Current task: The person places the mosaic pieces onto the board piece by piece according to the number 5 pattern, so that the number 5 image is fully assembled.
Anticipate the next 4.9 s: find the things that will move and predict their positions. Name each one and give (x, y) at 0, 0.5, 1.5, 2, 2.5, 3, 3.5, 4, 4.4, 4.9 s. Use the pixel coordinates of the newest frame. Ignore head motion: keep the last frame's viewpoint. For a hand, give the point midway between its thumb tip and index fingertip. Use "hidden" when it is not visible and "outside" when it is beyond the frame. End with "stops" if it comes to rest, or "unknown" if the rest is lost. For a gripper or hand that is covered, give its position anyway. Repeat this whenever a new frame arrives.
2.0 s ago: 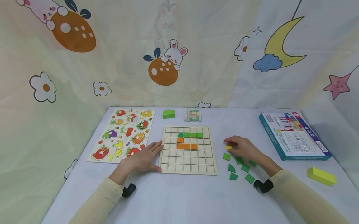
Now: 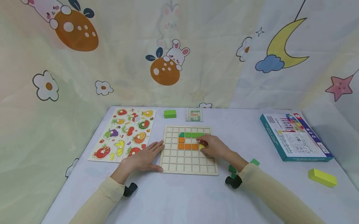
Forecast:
green square tile: (240, 161) (240, 161) (240, 161) (240, 161) (241, 159) (238, 158) (209, 153) (203, 153) stops
right hand: (200, 146) (200, 146) (221, 143) (231, 156) (235, 158) (235, 157) (207, 153) (199, 154) (199, 154) (213, 149)

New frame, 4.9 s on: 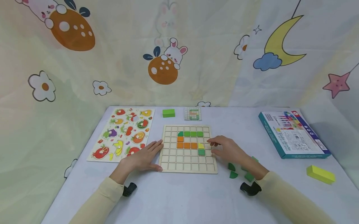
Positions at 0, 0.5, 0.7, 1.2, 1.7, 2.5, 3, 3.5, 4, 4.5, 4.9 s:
green square tile: (244, 169) (244, 169) (244, 169) (245, 166) (227, 160) (202, 158) stops
right hand: (211, 147) (241, 156) (244, 163) (243, 165) (226, 159) (200, 160) (201, 159) (222, 146) (232, 163) (230, 166) (226, 164)

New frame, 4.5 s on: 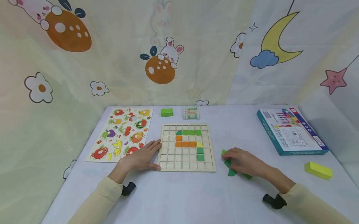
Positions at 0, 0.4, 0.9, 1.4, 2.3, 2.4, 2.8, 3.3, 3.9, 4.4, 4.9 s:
green quarter-circle tile: (228, 163) (227, 163) (205, 163) (201, 164) stops
green square tile: (251, 158) (251, 158) (251, 158) (251, 158) hidden hidden hidden (250, 156) (211, 153) (193, 164) (193, 165)
right hand: (228, 164) (224, 162) (203, 164) (198, 165) (224, 150) (228, 150) (246, 153) (250, 155) (211, 153) (193, 165) (199, 161)

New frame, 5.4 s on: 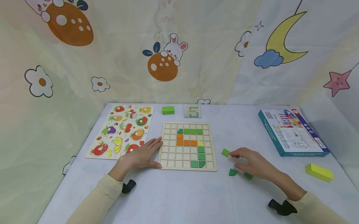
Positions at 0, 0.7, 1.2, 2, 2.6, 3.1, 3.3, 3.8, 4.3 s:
green square tile: (248, 175) (249, 173) (249, 171) (190, 161) (187, 163) stops
right hand: (234, 162) (244, 171) (245, 171) (187, 162) (184, 165) (193, 158) (211, 153) (228, 152) (224, 150)

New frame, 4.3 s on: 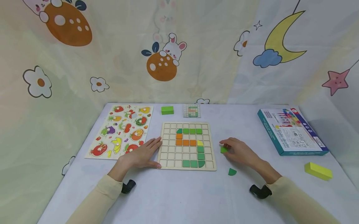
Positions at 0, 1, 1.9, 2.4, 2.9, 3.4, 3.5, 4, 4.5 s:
light green square tile: (224, 149) (178, 155) stops
green quarter-circle tile: (232, 172) (232, 172) (232, 172) (232, 172) (232, 172) (232, 169) (232, 169) (233, 170) (225, 165)
right hand: (223, 149) (177, 155) (179, 156) (217, 157) (230, 172) (229, 170) (230, 169) (231, 172) (223, 166)

